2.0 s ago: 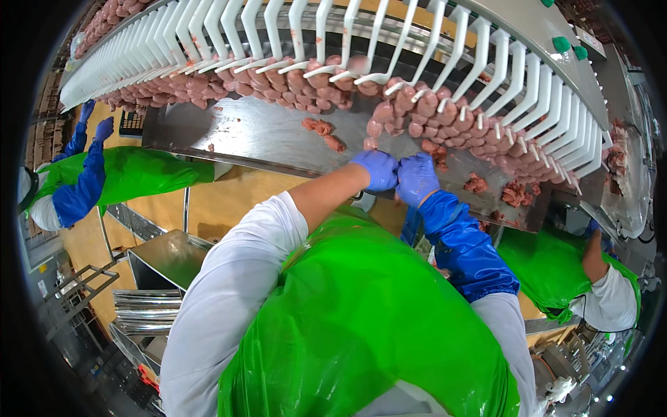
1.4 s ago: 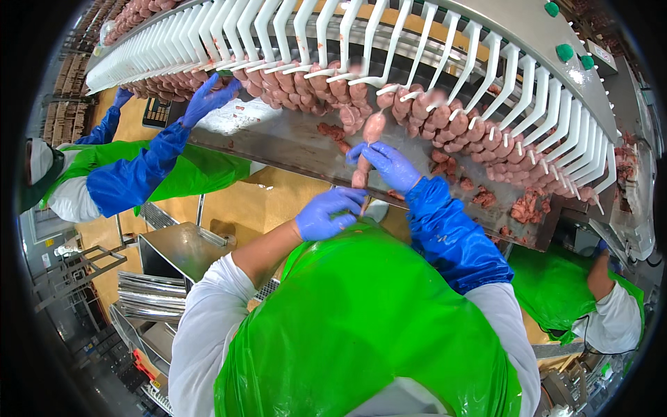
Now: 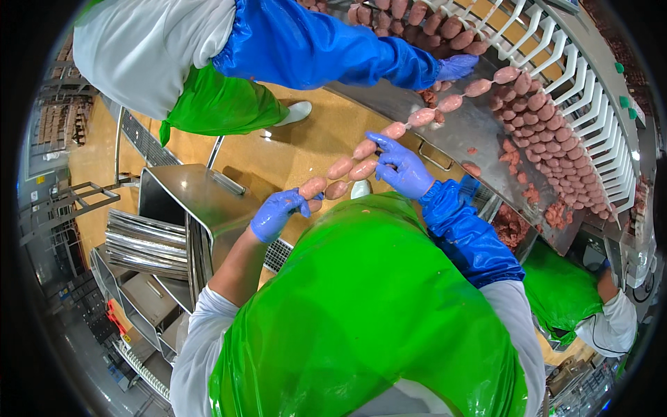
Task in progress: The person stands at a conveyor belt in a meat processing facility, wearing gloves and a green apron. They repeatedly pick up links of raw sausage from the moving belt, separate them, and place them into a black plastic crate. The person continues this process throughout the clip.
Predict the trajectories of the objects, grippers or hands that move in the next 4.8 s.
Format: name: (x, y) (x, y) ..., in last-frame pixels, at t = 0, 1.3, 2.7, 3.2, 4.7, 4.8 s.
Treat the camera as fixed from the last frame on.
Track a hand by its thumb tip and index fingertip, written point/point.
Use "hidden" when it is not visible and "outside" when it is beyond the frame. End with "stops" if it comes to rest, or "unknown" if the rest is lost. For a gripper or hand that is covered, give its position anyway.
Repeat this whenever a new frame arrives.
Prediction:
long string of sausage links: (354, 165) (468, 114) (527, 131) (506, 130) hidden hidden
left hand: (301, 198)/(308, 210) (443, 39)/(441, 60) (514, 150)/(508, 148) (494, 143)/(487, 145) (247, 70)/(255, 80) (251, 79)/(258, 89)
right hand: (380, 171)/(382, 173) (546, 208)/(547, 202) (535, 146)/(528, 118) (513, 137)/(501, 116) (285, 56)/(286, 61) (288, 54)/(289, 58)

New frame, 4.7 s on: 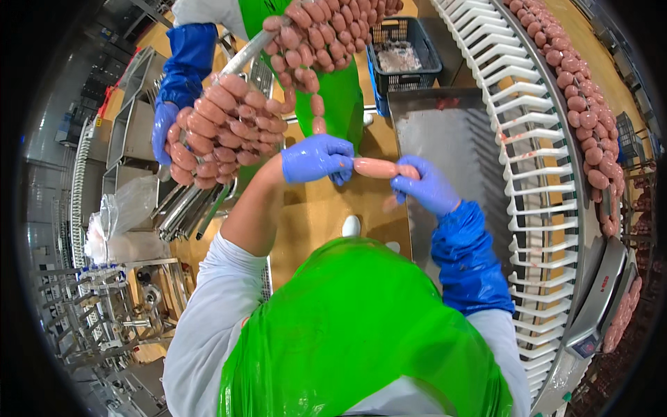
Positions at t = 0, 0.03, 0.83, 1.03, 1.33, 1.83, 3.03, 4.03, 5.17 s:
long string of sausage links: hidden hidden hidden hidden hidden hidden (444, 311) (448, 348) hidden
short string of sausage links: (623, 313) (623, 313) (623, 313) (623, 313) (623, 313) (623, 313) (623, 313) hidden (636, 304)
string of sausage links: (373, 167) (372, 169) (351, 123) (314, 100) (301, 92) (317, 70) hidden hidden hidden
left hand: (356, 163)/(353, 172) (352, 167)/(349, 175) (344, 120)/(361, 126) (303, 97)/(331, 104) (287, 91)/(307, 104) (317, 73)/(307, 68) (357, 112)/(344, 97) (397, 318)/(416, 308) unknown
right hand: (391, 179)/(389, 177) (395, 180)/(393, 178) (460, 180)/(469, 177) (415, 134)/(415, 128) (330, 62)/(324, 56) (331, 75)/(326, 75) (398, 200)/(403, 194) (414, 307)/(423, 298) unknown

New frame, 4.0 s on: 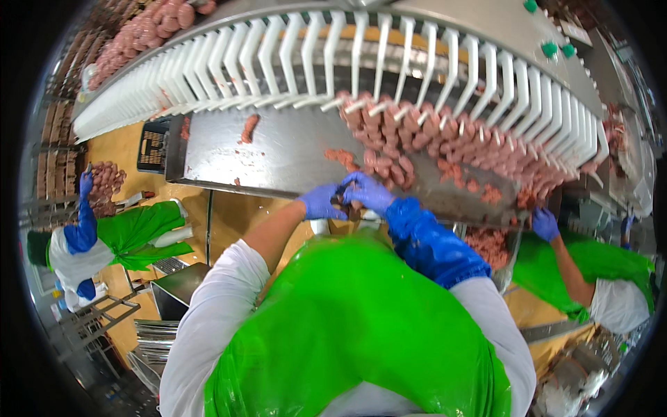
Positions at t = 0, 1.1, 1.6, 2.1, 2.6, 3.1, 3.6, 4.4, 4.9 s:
long string of sausage links: (384, 169) (578, 12) (559, 74) (527, 133) (495, 178) (495, 203) (406, 172) (419, 192) (429, 191)
short string of sausage links: hidden outside (220, 31) (158, 160) (289, 160) stops
left hand: (346, 218)/(350, 195) outside unknown

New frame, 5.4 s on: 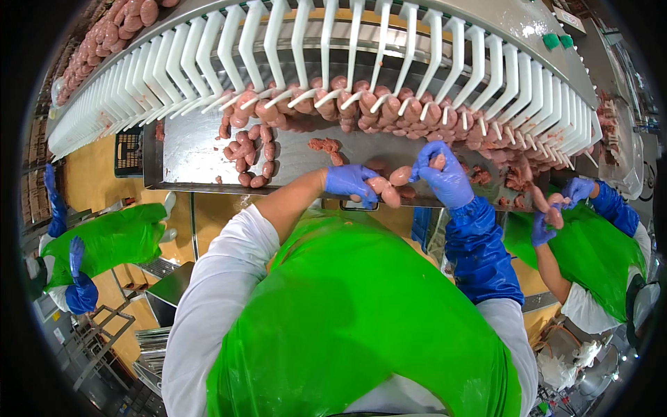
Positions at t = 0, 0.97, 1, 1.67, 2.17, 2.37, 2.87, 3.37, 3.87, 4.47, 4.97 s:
short string of sausage links: (251, 155) (251, 155) (251, 155) (251, 155) (251, 155) (251, 155) (267, 157) (285, 177) (233, 202) (245, 177) (261, 168)
right hand: (417, 172)/(419, 164) (405, 189)/(416, 156) (406, 189)/(417, 156) (411, 188)/(423, 160) (380, 169)/(384, 149) (304, 172)/(303, 145) (260, 154)/(266, 143) (239, 220)/(243, 208) (217, 208)/(214, 201) (325, 156)/(331, 147) (233, 142)/(231, 136)

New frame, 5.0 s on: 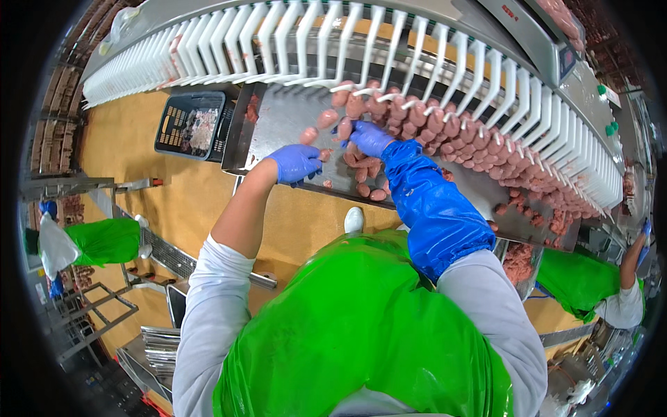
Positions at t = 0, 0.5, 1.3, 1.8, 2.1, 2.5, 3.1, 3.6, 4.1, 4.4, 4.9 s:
short string of sausage links: (360, 172) (346, 166) (389, 173) (371, 177) (329, 145) (288, 118) (265, 127) (301, 107) (320, 110) (342, 121) (357, 169)
left hand: (325, 161)/(318, 170) (349, 195)/(334, 176) (376, 203)/(378, 195) (347, 192)/(343, 183) (301, 155)/(309, 140) (234, 117)/(252, 127) (253, 77)/(266, 93) (299, 67)/(305, 70) (333, 144)/(326, 131) (373, 153)/(370, 150) (369, 180)/(377, 186)
right hand: (349, 139)/(341, 133) (343, 160)/(340, 168) (409, 198)/(405, 185) (397, 190)/(396, 189) (363, 144)/(356, 148) (343, 95)/(331, 99) (412, 164)/(399, 158) (455, 195)/(446, 189) (461, 209)/(455, 203) (454, 205)/(448, 196) (389, 208)/(378, 198)

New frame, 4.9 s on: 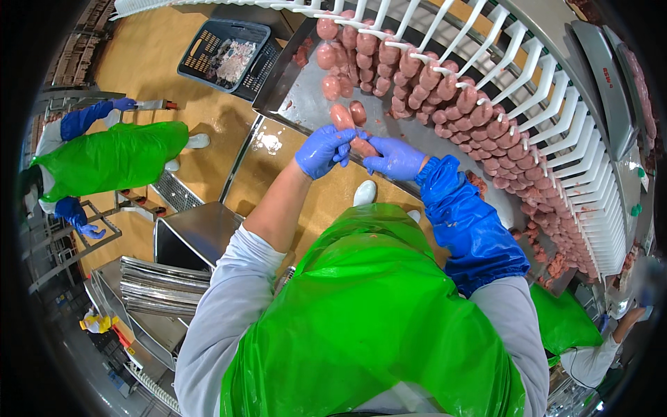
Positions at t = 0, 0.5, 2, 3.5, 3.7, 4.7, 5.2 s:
short string of sausage links: (342, 115) (345, 120) (307, 82) (329, 82) stops
string of sausages with a burst link: hidden hidden hidden (508, 153) (507, 159) (587, 245) (516, 243)
left hand: (352, 130)/(360, 139) (337, 114)/(349, 128) (311, 97)/(314, 94) (496, 162)/(496, 156) (486, 163)/(486, 161) (570, 239)/(584, 231) (519, 249)/(509, 253)
right hand: (367, 167)/(360, 154) (379, 144)/(371, 142) (412, 173)/(409, 156) (522, 190)/(523, 172) (511, 197)/(504, 187) (592, 257)/(582, 257) (533, 253)/(535, 251)

